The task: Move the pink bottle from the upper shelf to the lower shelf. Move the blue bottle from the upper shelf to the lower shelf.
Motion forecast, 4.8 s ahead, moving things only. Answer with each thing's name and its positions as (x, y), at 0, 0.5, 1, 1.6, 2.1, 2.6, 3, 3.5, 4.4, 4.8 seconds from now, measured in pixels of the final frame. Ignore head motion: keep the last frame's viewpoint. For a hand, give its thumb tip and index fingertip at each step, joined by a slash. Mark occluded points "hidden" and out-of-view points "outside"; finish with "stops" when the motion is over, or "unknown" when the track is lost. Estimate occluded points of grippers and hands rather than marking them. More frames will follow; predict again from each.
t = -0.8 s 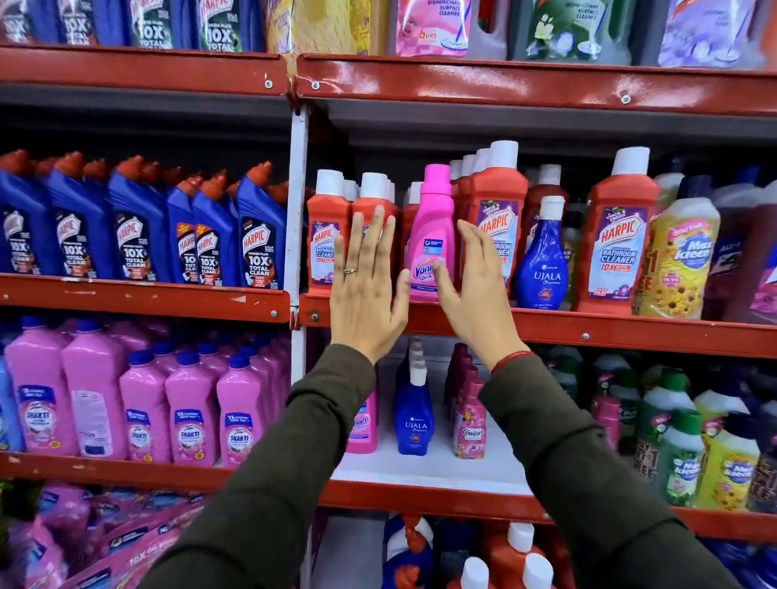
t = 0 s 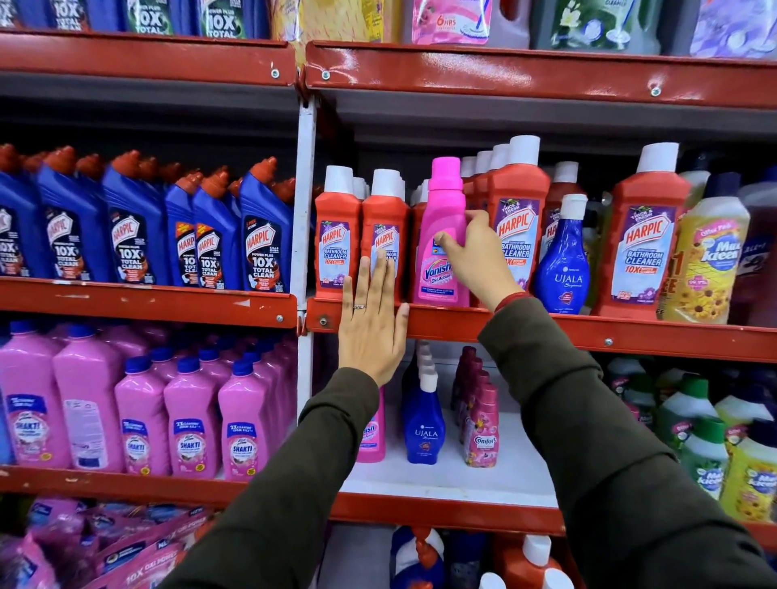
pink Vanish bottle: (443, 237) (457, 221) (425, 400) (367, 430) (367, 426) (387, 421) stops
blue Ujala bottle: (565, 262) (565, 262) (565, 262) (565, 262) (565, 262) (565, 262) (560, 261) (568, 255) (464, 424) (431, 435)
left hand: (399, 301)/(384, 260) (398, 304)/(384, 263) (366, 431)/(354, 387) (367, 474)/(346, 433) (367, 473)/(347, 428) (457, 343)/(438, 295) (471, 310)/(456, 267) (469, 310)/(455, 267) (424, 459)/(414, 413) (419, 473)/(404, 431)
right hand: (443, 234)/(462, 218) (459, 208)/(478, 193) (425, 395)/(440, 369) (367, 430)/(380, 408) (369, 424)/(385, 399) (528, 316)/(528, 314) (571, 270)/(580, 246) (581, 257)/(588, 238) (474, 429)/(475, 406) (438, 444)/(439, 419)

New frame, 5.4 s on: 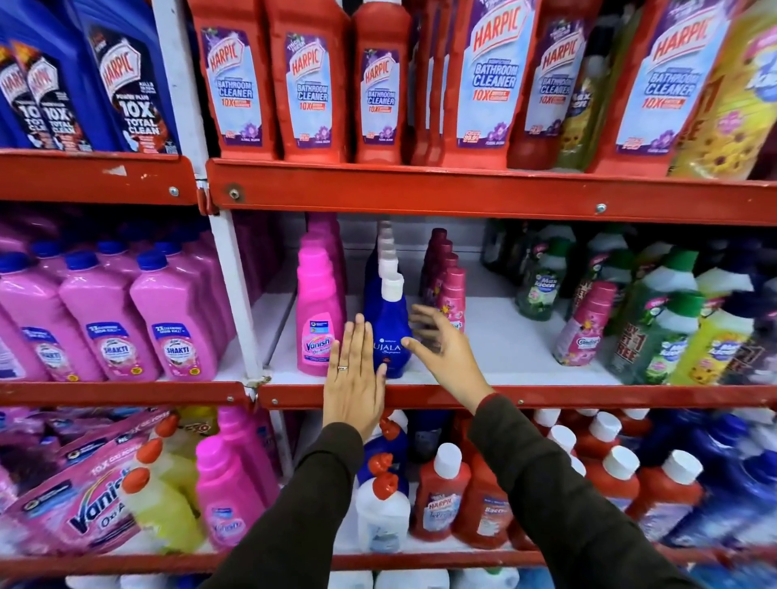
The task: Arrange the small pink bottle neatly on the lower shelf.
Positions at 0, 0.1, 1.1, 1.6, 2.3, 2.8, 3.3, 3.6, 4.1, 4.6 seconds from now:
small pink Comfort bottle: (585, 324) (585, 324) (496, 321) (451, 333) stops
left hand: (377, 363)/(360, 323) (377, 363)/(360, 325) (378, 362)/(360, 323) (378, 364)/(359, 324) (445, 334)/(436, 333) (430, 351)/(432, 333) (367, 334)/(358, 327) (369, 337)/(360, 326) (295, 345)/(290, 322) (299, 333)/(304, 332)
right hand: (404, 339)/(409, 309) (430, 328)/(435, 304) (493, 310)/(517, 295) (448, 321)/(470, 305) (492, 331)/(465, 333) (504, 349)/(488, 333) (412, 340)/(394, 335) (410, 339)/(394, 333) (364, 355)/(357, 336) (329, 339)/(332, 333)

